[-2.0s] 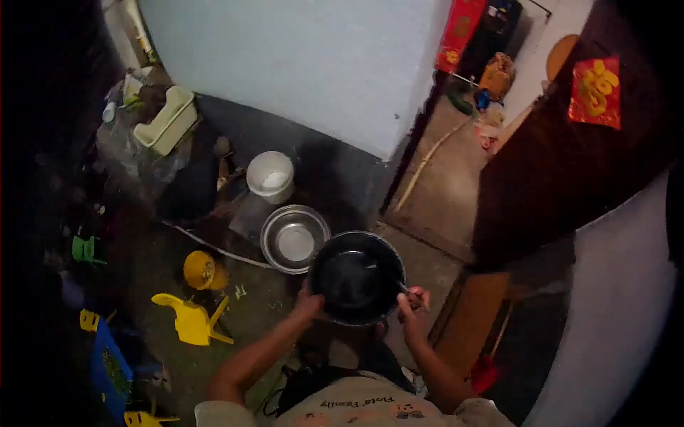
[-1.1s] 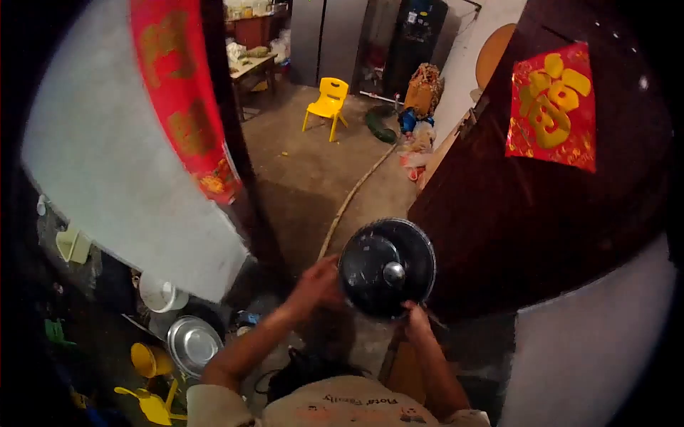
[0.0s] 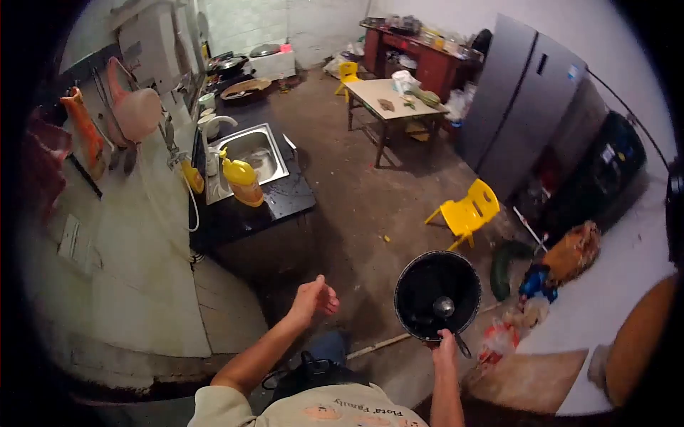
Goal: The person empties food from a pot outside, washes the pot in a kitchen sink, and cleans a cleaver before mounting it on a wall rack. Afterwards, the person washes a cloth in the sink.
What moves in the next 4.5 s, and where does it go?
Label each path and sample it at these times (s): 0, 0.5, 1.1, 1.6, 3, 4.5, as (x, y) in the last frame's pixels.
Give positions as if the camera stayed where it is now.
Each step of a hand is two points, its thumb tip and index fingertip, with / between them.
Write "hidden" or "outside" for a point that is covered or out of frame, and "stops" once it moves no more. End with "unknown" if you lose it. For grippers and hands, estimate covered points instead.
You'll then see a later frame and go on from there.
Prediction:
black pot with copper-colored outside: (437, 297) (378, 158) (307, 127) (263, 135) (241, 163) (246, 158)
steel ladle: (451, 323) (398, 168) (326, 114) (273, 117) (251, 166) (258, 163)
beige dishcloth: (258, 162) (258, 162) (258, 162) (258, 162) (263, 152) (241, 161)
left hand: (321, 275)/(332, 296) (322, 168)/(330, 178) (308, 144)/(299, 148) (273, 148)/(266, 152) (247, 170)/(242, 174) (265, 154)/(261, 159)
right hand: (442, 329)/(438, 327) (397, 179)/(395, 182) (331, 123)/(326, 122) (281, 120)/(276, 123) (255, 155)/(255, 156) (242, 162)/(235, 161)

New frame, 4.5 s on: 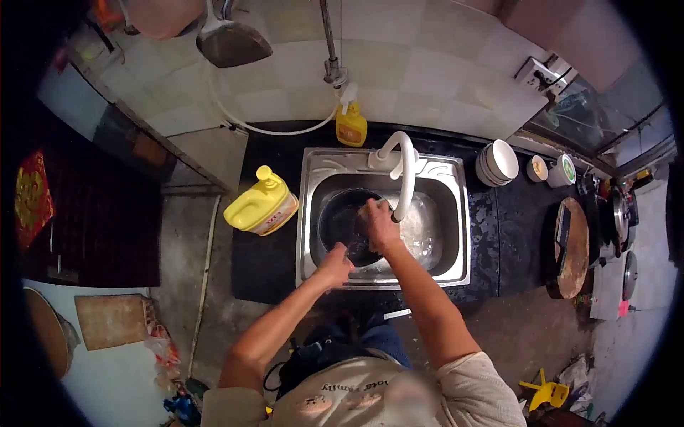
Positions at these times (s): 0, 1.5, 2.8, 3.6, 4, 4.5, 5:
black pot with copper-colored outside: (352, 226) (403, 217) stops
steel ladle: (348, 248) (377, 257) (373, 235) (361, 225) (372, 202) (340, 211) (381, 227)
beige dishcloth: (369, 217) (388, 216) (402, 208) (368, 226) (398, 232) (400, 192) (416, 199)
left hand: (346, 264)/(346, 254) (386, 261)/(385, 269) (374, 241)/(374, 234) (366, 220)/(357, 209) (397, 215)/(396, 208) (367, 213)/(367, 206) (389, 220)/(388, 219)
right hand: (369, 218)/(374, 206) (391, 223)/(402, 200) (399, 200)/(402, 188) (371, 212)/(367, 210) (397, 219)/(395, 213) (400, 185)/(394, 179) (418, 189)/(413, 182)

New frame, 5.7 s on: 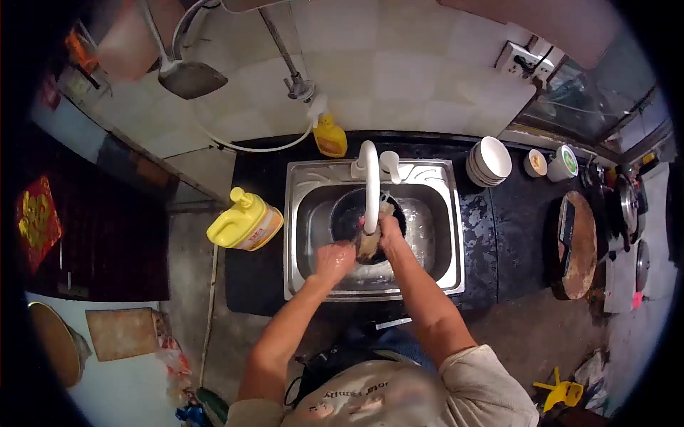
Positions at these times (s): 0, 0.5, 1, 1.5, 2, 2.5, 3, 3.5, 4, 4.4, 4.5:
steel ladle: (353, 246) (364, 237) (345, 209) (353, 227) (342, 231) (345, 230) (345, 227) (336, 224) (337, 225) (354, 205) (348, 212)
beige dishcloth: (372, 235) (373, 254) (387, 248) (378, 232) (401, 241) (414, 246) (409, 239) (380, 260) (382, 271) stops
left hand: (352, 251)/(345, 254) (368, 242)/(371, 241) (366, 227)/(366, 223) (361, 225)/(361, 228) (371, 228)/(371, 219) (366, 218)/(375, 223) (363, 221)/(367, 222) (367, 232)/(367, 227) (360, 231)/(364, 237) (369, 228)/(368, 236) (368, 229)/(368, 234)
right hand: (374, 212)/(368, 212) (365, 232)/(369, 221) (385, 233)/(381, 229) (369, 233)/(381, 223) (397, 229)/(406, 221) (375, 247)/(372, 235) (374, 248)/(369, 233) (388, 234)/(387, 223) (374, 240)/(379, 234) (371, 240)/(377, 234) (373, 241)/(374, 232)

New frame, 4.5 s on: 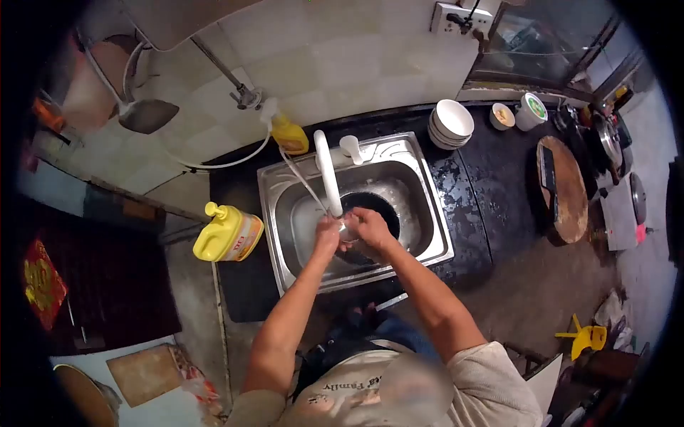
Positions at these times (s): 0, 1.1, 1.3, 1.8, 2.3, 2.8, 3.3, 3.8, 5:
steel ladle: (318, 203) (279, 219) (268, 217) (132, 232) hidden hidden (46, 127) hidden hidden
beige dishcloth: (366, 249) (355, 203) (356, 220) (330, 225) (229, 242) (82, 182) (81, 173) (95, 150) (73, 141)
left hand: (341, 214)/(342, 219) (281, 219)/(284, 219) (273, 220)/(274, 221) (140, 234)/(130, 223) (41, 160)/(42, 152) (39, 154)/(36, 149) (55, 153)/(50, 145) (52, 151)/(43, 146) (55, 146)/(42, 142)
right hand: (347, 224)/(348, 216) (354, 183)/(355, 156) (355, 204)/(357, 179) (321, 220)/(324, 209) (214, 237)/(217, 219) (48, 180)/(45, 150) (49, 168)/(44, 141) (61, 149)/(60, 121) unknown

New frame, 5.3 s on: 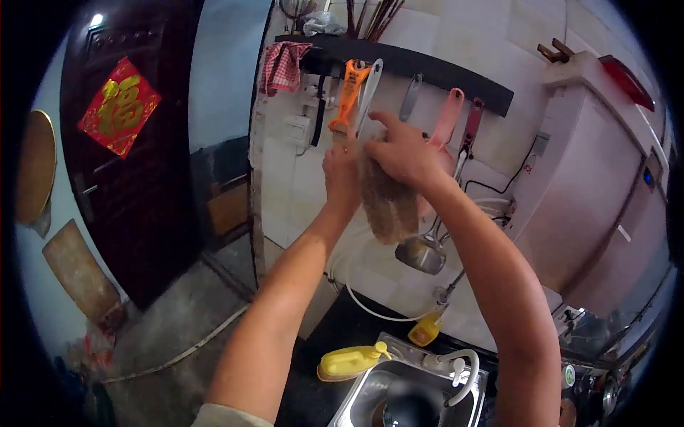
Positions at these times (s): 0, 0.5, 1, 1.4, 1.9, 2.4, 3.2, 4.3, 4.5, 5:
beige dishcloth: (389, 197) (434, 374) (433, 409) (433, 409) (405, 412) (426, 421) (406, 415) (424, 419) outside (412, 406)
left hand: (356, 163)/(346, 128) (382, 256)/(385, 256) (414, 412)/(410, 412) (404, 405)/(410, 392) (385, 419)/(382, 405) (389, 417)/(389, 404) (400, 410)/(395, 403) (390, 418)/(389, 401) (391, 417)/(392, 402) (403, 413)/(410, 399)
right hand: (371, 145)/(377, 115) (427, 367)/(438, 346) (431, 423)/(442, 409) (434, 425)/(441, 412) (388, 410)/(395, 403) (414, 424)/(412, 416) (407, 410)/(410, 407) (415, 418)/(414, 410) outside (432, 423)/(442, 418)

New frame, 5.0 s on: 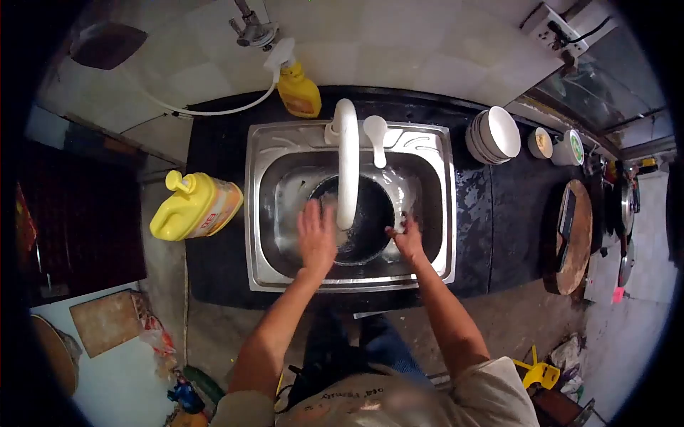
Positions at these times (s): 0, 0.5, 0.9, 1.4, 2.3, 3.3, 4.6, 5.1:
black pot with copper-colored outside: (351, 220) (346, 224) (363, 232) (361, 233) (370, 232) (372, 235) (369, 234) (356, 232)
beige dishcloth: (330, 219) (361, 243) (353, 257) (353, 250) (390, 262) (365, 250) (358, 234) (387, 217)
left hand: (330, 230)/(327, 206) (364, 229)/(356, 216) (356, 257)/(348, 248) (363, 260)/(365, 248) (392, 246)/(397, 246) (336, 250)/(323, 215) (334, 248)/(322, 215) (352, 256)/(360, 217)
right hand: (387, 229)/(402, 213) (382, 234)/(386, 199) (404, 236)/(401, 199) (401, 236)/(399, 198) (412, 241)/(413, 205) (394, 237)/(397, 224) (366, 229)/(353, 224) (387, 188)/(375, 189)

